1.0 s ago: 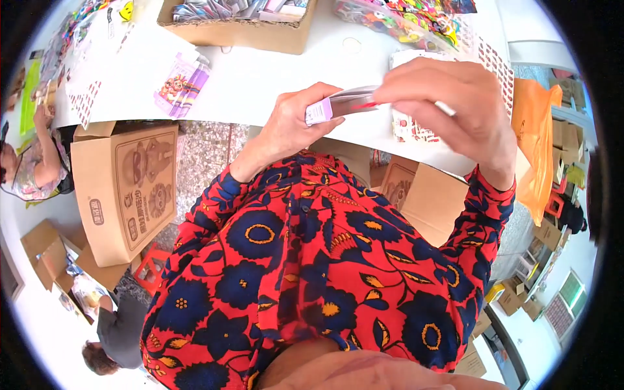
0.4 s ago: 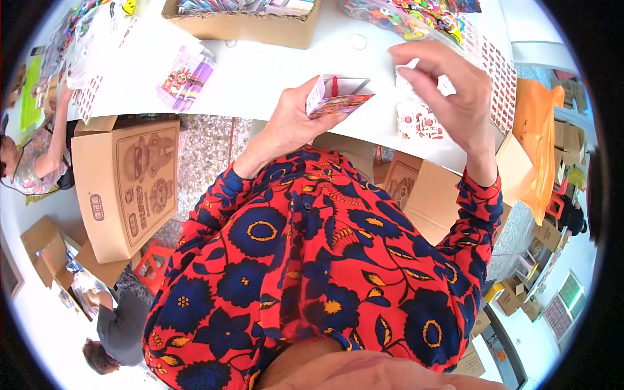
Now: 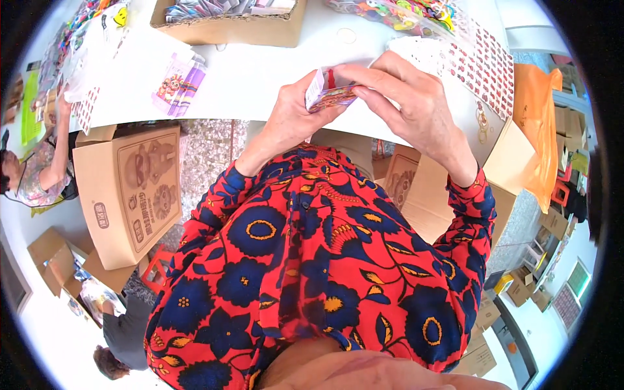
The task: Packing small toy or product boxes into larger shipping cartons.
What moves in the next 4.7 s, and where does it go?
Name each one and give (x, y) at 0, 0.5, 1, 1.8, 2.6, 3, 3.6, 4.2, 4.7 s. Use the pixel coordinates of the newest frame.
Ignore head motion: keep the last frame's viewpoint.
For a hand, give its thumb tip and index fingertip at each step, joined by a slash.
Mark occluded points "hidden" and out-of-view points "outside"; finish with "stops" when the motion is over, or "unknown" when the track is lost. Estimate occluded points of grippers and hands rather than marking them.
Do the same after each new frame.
small purple printed product box: (330, 94) (326, 97) (315, 94) (323, 97) (362, 108) (360, 106) (364, 108) stops
small red cartoon sticker sheet: hidden hidden hidden (422, 112) (428, 87) (389, 89) (405, 89) (404, 98) (418, 103)
left hand: (342, 109)/(341, 89) (337, 111)/(337, 87) (333, 110)/(335, 90) (331, 110)/(334, 91) (360, 121)/(362, 102) (361, 121)/(366, 96) unknown
right hand: (366, 90)/(347, 72) (345, 84)/(335, 74) (408, 67)/(398, 51) (427, 113)/(424, 101) (425, 93)/(421, 94) (405, 94)/(400, 85) (409, 96)/(405, 87) (419, 104)/(408, 92) (423, 109)/(416, 100)

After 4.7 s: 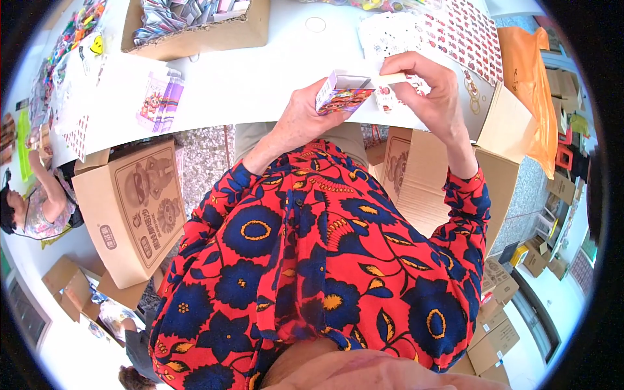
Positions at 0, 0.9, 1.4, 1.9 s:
small white sticker with black print: hidden (400, 47) (408, 42) (378, 55)
right hand: (398, 83)/(388, 75) (399, 50)/(398, 42) (406, 46)/(407, 39) (389, 62)/(385, 53)

